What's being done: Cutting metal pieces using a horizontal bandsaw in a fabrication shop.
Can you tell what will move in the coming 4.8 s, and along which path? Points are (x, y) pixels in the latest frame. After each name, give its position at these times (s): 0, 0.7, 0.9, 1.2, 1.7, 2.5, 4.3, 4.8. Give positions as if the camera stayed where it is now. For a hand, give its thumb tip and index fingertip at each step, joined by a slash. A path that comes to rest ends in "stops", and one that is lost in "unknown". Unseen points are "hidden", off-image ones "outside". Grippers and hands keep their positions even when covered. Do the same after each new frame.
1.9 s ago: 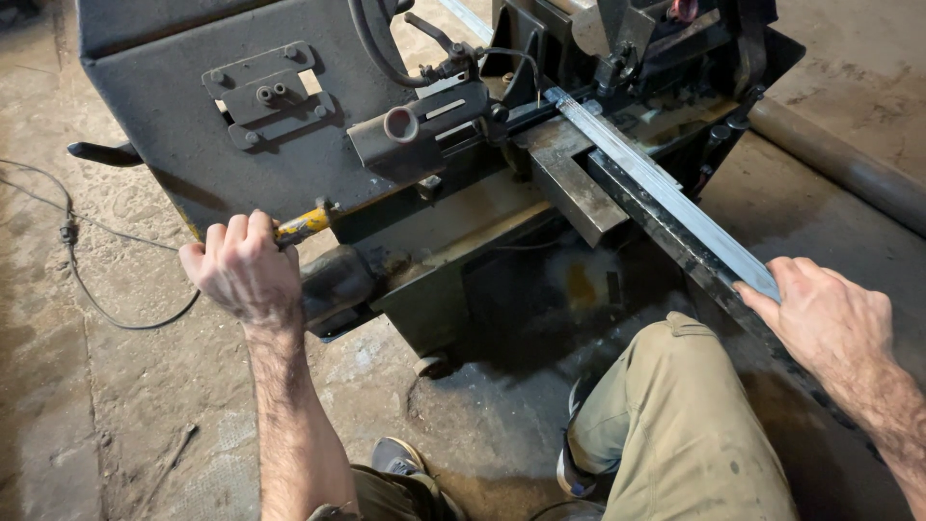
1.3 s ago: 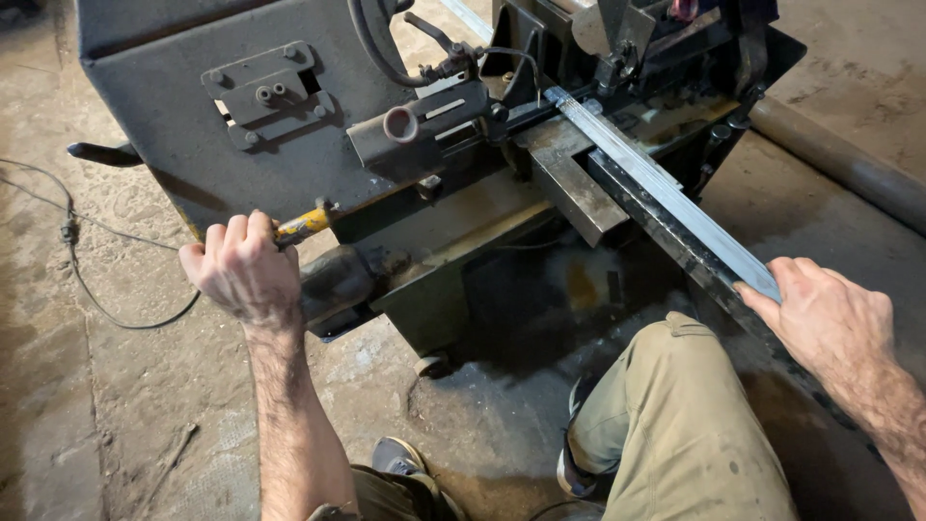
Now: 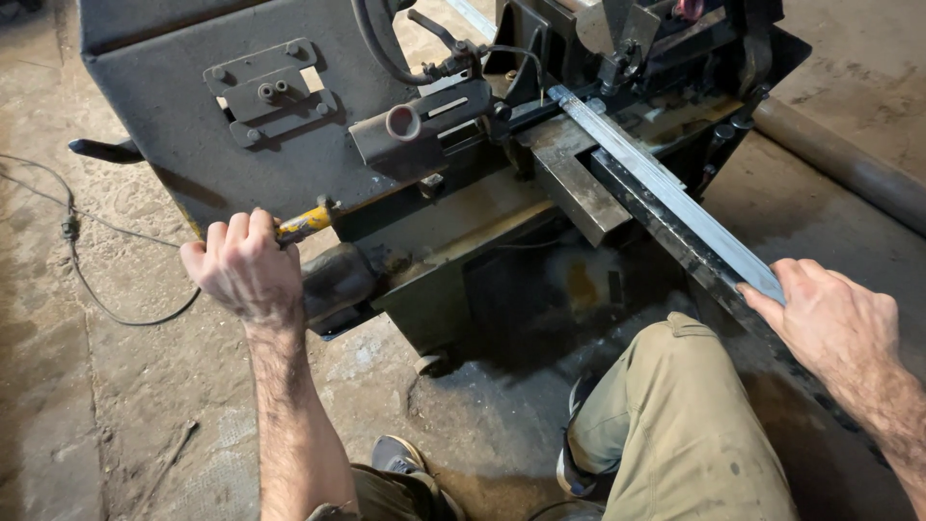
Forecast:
bandsaw cutting head with yellow handle: (342, 85) (338, 81) (340, 82) (339, 83) (337, 82) (331, 82) (354, 108) (354, 108)
left hand: (263, 240)/(267, 243) (261, 241)/(264, 244) (259, 240)/(264, 244) (260, 240)/(264, 244) (264, 239)/(264, 244) (249, 245)/(257, 247) (316, 304)/(318, 298) (321, 310)/(323, 301)

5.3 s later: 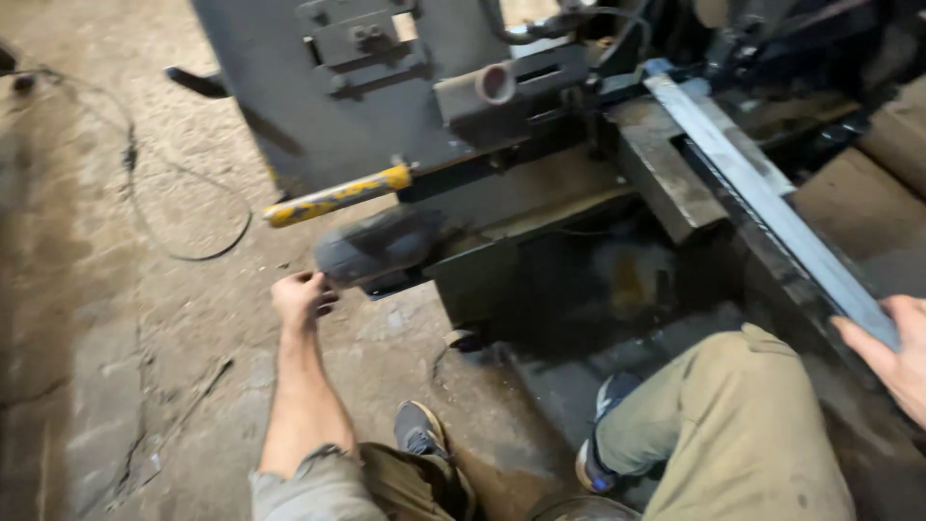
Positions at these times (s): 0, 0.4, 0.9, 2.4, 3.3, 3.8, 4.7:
bunch of steel strips: (810, 253) (814, 261) (860, 227) (608, 31) outside outside outside
left hand: (322, 269)/(326, 275) (253, 269)/(263, 279) (798, 238)/(801, 228) outside outside outside outside
right hand: (843, 326)/(872, 318) (830, 334)/(874, 320) (820, 316)/(856, 288) (573, 4)/(597, 8) outside outside outside

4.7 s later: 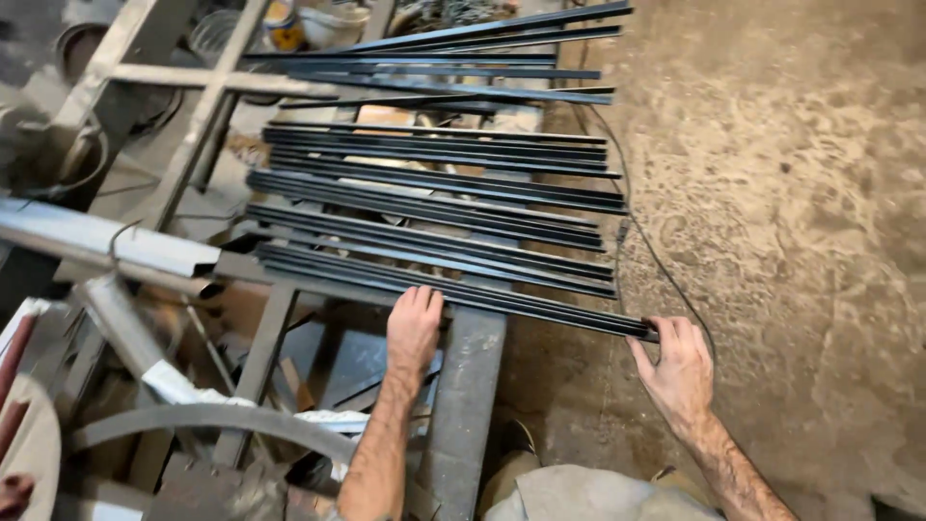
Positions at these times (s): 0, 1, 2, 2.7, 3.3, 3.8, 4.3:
bunch of steel strips: (449, 292) (293, 348) stops
single long steel strip: hidden (536, 291) (911, 266) outside outside outside outside
left hand: (434, 315)/(438, 303) (486, 274)/(494, 261) (895, 264)/(899, 268) outside outside outside outside
right hand: (633, 340)/(649, 322) (656, 371)/(670, 351) outside outside outside outside outside

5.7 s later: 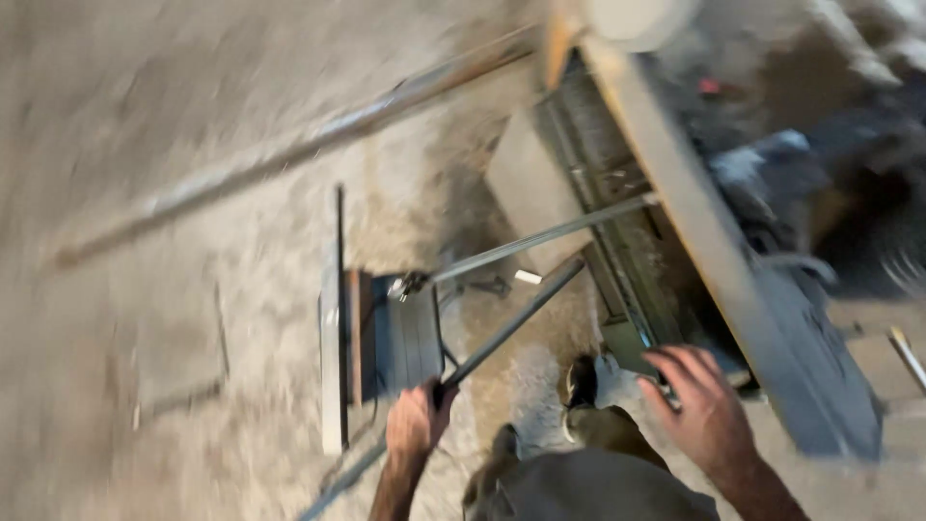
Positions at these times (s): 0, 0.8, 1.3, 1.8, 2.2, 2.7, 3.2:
bandsaw cutting head with yellow handle: (694, 217) (694, 217) (694, 217) (694, 217) (694, 217) (694, 217) (649, 230)
single long steel strip: (441, 388) outside outside hidden hidden hidden hidden
left hand: (455, 391)/(437, 382) outside unknown
right hand: (641, 379)/(651, 353) outside outside outside outside (909, 518)/outside (812, 340)/(821, 339)

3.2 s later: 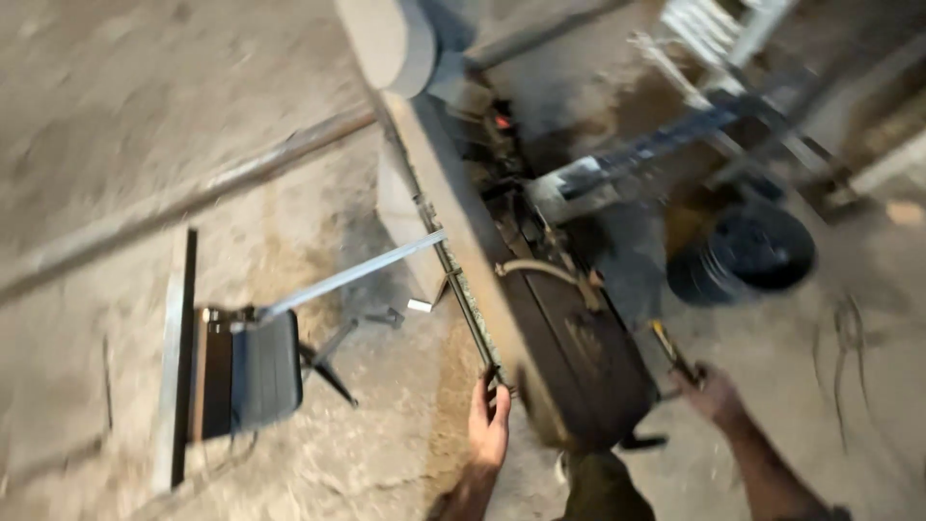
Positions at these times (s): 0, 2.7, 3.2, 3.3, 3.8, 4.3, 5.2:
bandsaw cutting head with yellow handle: (485, 260) (413, 1) stops
left hand: (509, 398)/(499, 376) (566, 411)/(566, 421) unknown

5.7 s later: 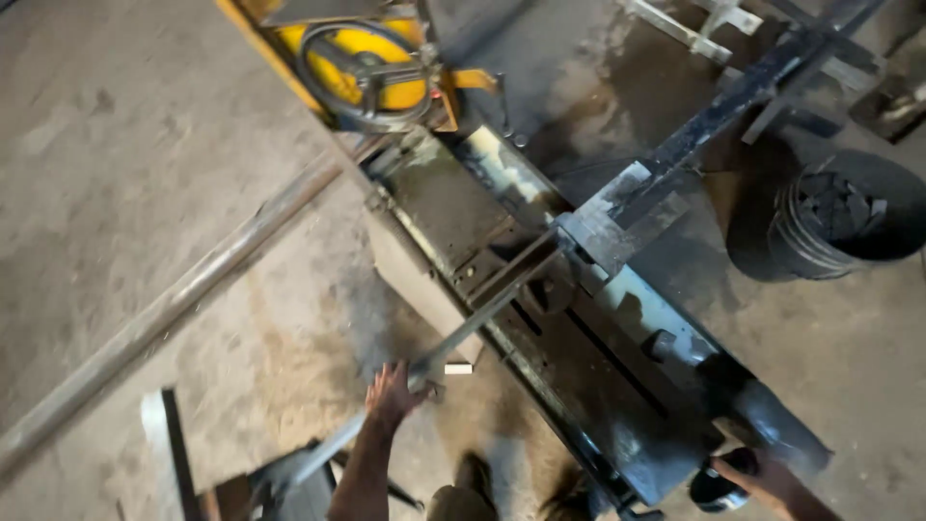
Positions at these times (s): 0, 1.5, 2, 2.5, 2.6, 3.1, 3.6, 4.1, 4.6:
clamped bundle of steel strips: (420, 369) (432, 362) (423, 375) (468, 485) outside outside outside outside (874, 178)
small metal clamp: hidden (376, 433) (412, 430) (417, 495) (418, 513) outside outside (805, 388) (704, 269)
vise handwheel with crank: (722, 480) hidden (740, 459) stops
left hand: (432, 384)/(400, 352) (421, 384)/(409, 389) (415, 403)/(403, 413) (459, 464)/(438, 472) (497, 490)/(477, 497) (679, 505)/outside outside outside outside

